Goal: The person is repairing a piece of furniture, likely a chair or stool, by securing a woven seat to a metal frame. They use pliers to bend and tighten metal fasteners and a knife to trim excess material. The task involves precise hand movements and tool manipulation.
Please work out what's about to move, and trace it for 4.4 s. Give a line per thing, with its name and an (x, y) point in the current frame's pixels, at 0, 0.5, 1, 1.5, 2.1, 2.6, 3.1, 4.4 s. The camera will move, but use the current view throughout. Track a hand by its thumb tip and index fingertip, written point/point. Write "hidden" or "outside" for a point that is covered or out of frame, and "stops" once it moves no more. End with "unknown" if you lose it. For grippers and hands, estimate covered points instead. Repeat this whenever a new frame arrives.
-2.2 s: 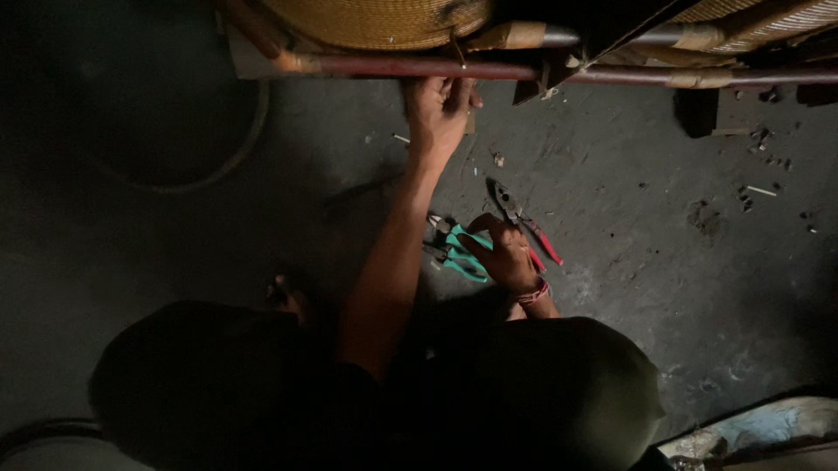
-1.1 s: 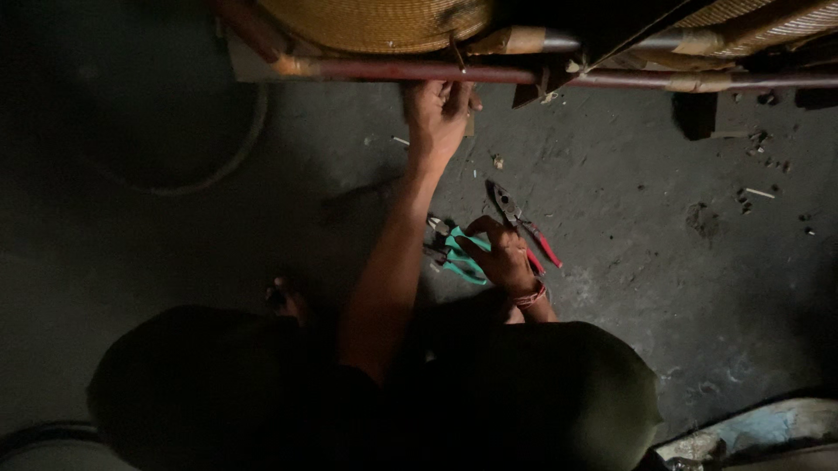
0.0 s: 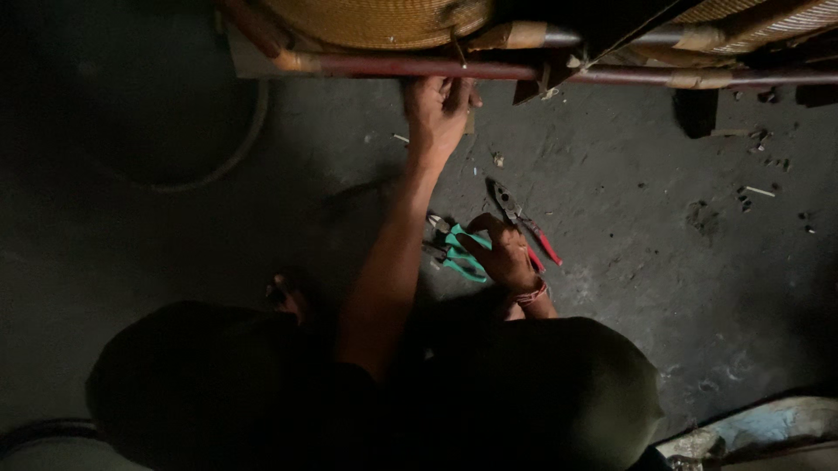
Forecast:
red-handled pliers: (522, 225) (522, 225) (514, 220) (492, 193) (414, 152) (479, 203) (548, 198) (548, 198)
green-handled cutting pliers: (456, 233) (456, 233) (456, 233) (456, 233) (456, 233) (456, 233) (446, 229) (410, 120)
left hand: (470, 77)/(473, 78) (469, 77)/(472, 77) (464, 80)/(471, 79) (463, 88)/(469, 77) (413, 188)/(418, 191) (460, 254)/(458, 242) (424, 210)/(421, 198) (404, 152)/(401, 156)
right hand: (461, 238)/(470, 225) (488, 234)/(508, 215) (518, 239)/(523, 220) (493, 194)/(493, 193) (449, 158)/(466, 151) (473, 215)/(475, 201) (453, 230)/(473, 220) (457, 87)/(465, 68)

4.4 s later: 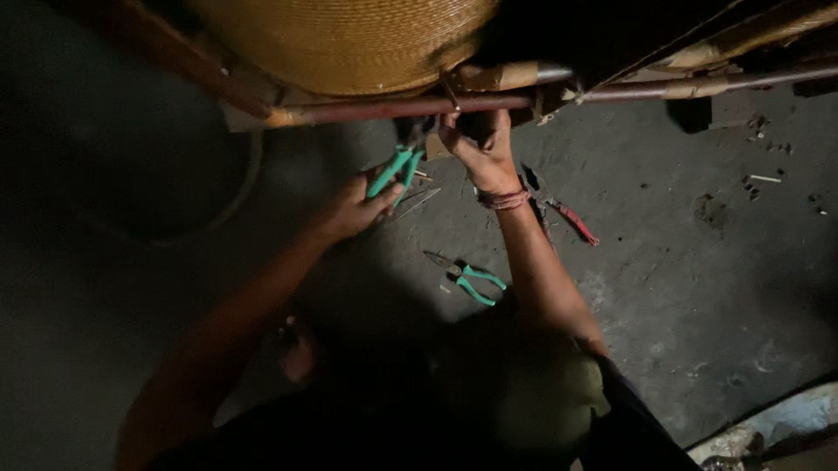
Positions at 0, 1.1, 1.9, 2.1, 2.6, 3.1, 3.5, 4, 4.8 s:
green-handled cutting pliers: (405, 160) (421, 136) (407, 124) (408, 125) (406, 131) (417, 125) (421, 128) (413, 127) (439, 124)
left hand: (401, 187)/(399, 190) (422, 162)/(419, 160) (415, 145)/(403, 118) (417, 148)/(408, 137) (415, 141)/(398, 117) (421, 134)/(415, 117) (420, 141)/(404, 140) (428, 127)/(408, 110) (447, 122)/(417, 124)
right hand: (448, 120)/(454, 101) (449, 132)/(472, 109) (432, 118)/(446, 99) (429, 121)/(454, 91) (430, 130)/(454, 99) (411, 139)/(440, 107) (426, 139)/(438, 122) (442, 131)/(418, 114) (482, 131)/(468, 165)

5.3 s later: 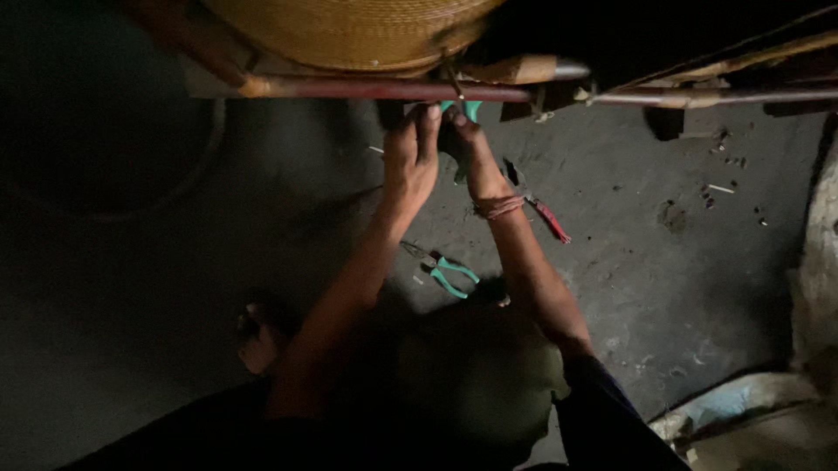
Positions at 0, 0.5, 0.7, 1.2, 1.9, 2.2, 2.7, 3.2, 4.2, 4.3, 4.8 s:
green-handled cutting pliers: (458, 110) (438, 105) (446, 108) (476, 111) (471, 110) (477, 114) (489, 109) (486, 109) (482, 101) (481, 110) (485, 117)
left hand: (439, 110)/(439, 110) (439, 109)/(413, 95) (433, 115)/(412, 114) (453, 131)/(455, 153) (440, 126)/(461, 161) (441, 124)/(451, 152) (464, 135)/(485, 158) (519, 178)/(484, 142) (502, 158)/(476, 122) (503, 163)/(470, 128) (502, 201)/(472, 160)
right hand: (462, 115)/(433, 106) (440, 110)/(422, 133) (454, 114)/(449, 131) (480, 133)/(467, 125) (469, 123)/(454, 118) (471, 125)/(454, 108) (471, 120)/(466, 137) (454, 124)/(452, 128) (445, 120)/(454, 123) (440, 116)/(452, 123) (446, 140)/(466, 155)

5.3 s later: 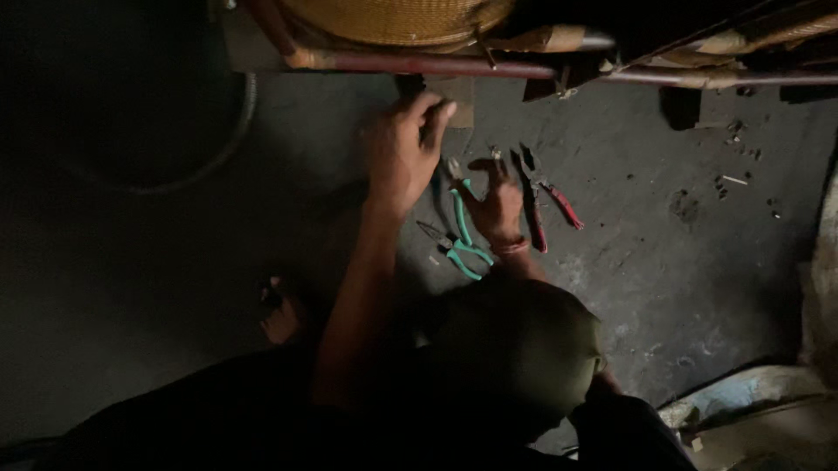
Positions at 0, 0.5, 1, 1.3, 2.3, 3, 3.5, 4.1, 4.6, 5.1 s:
red-handled pliers: (542, 195) (542, 195) (542, 195) (542, 195) (542, 195) (547, 211) (498, 196) (513, 110) (507, 147) (502, 176)
left hand: (453, 108)/(442, 106) (482, 52)/(482, 21) (497, 51)/(502, 20) (519, 66)/(502, 35) (473, 88)/(465, 90) (501, 61)/(495, 43) (490, 87)/(493, 75) (491, 69)/(474, 71) (484, 66)/(472, 68) (482, 69)/(472, 69)
right hand: (456, 174)/(469, 160) (482, 109)/(524, 60) (488, 113)/(530, 65) (497, 92)/(532, 50) (483, 203)/(513, 185) (519, 213)/(512, 208) (475, 207)/(473, 193) (503, 127)/(475, 126) (507, 104)/(477, 93) (498, 94)/(477, 103)

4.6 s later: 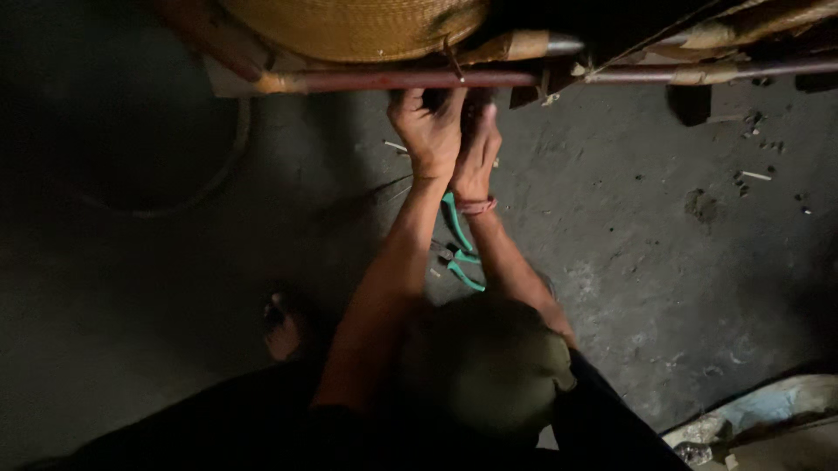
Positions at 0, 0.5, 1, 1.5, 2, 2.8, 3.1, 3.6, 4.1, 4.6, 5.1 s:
red-handled pliers: (491, 158) (491, 187) (491, 210) (497, 218) stops
woven chair with dark red frame: (456, 43) (456, 43) (456, 43) (447, 41) (453, 37) (460, 35) (460, 35) (468, 33) (463, 30) (464, 31) (473, 25)
left hand: (460, 78)/(448, 79) (459, 80)/(449, 81) (432, 108)/(429, 97) (412, 107)/(400, 90) (461, 88)/(431, 52) (436, 83)/(424, 46) (435, 87)/(429, 52) (464, 88)/(445, 51) (455, 92)/(436, 52) (454, 90)/(436, 47) (479, 88)/(461, 42)
right hand: (488, 114)/(460, 104) (479, 104)/(461, 113) (482, 204)/(505, 199) (459, 111)/(478, 85) (453, 89)/(468, 57) (437, 88)/(464, 53) (455, 82)/(467, 57) (469, 81)/(483, 58) (454, 82)/(476, 53) (454, 87)/(475, 43) (469, 93)/(497, 44)

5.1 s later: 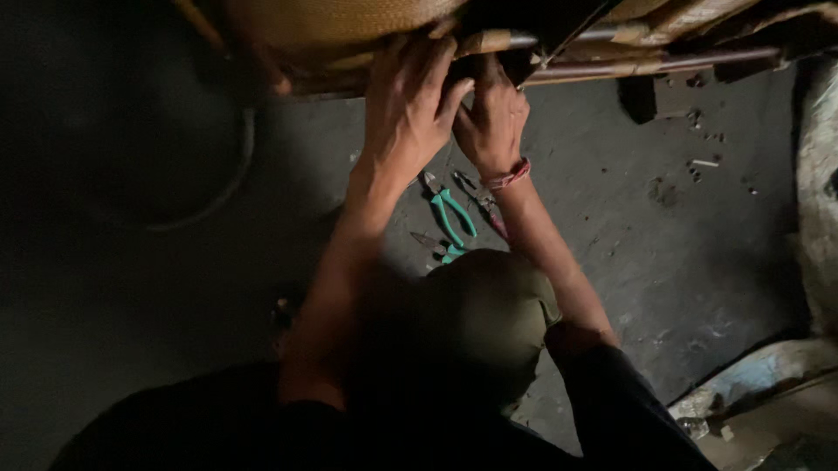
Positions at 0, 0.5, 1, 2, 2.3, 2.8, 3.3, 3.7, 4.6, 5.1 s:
woven chair with dark red frame: (453, 33) (457, 37) (456, 30) (466, 27) (463, 27) (462, 27) (455, 31) (448, 31) (418, 20) (416, 28)
left hand: (463, 73)/(447, 37) (466, 58)/(449, 43) (452, 64)/(443, 33) (463, 64)/(447, 38) (459, 66)/(444, 35) (462, 63)/(443, 29) (464, 57)/(450, 35) (464, 55)/(445, 31) (391, 63)/(397, 50) (419, 50)/(429, 47)
right hand: (454, 85)/(474, 43) (453, 62)/(463, 61) (467, 67)/(468, 49) (479, 78)/(495, 58) (479, 83)/(493, 66) (479, 73)/(498, 54) (466, 93)/(482, 49) (477, 82)/(497, 66) (522, 123)/(536, 121) (474, 130)/(478, 119)

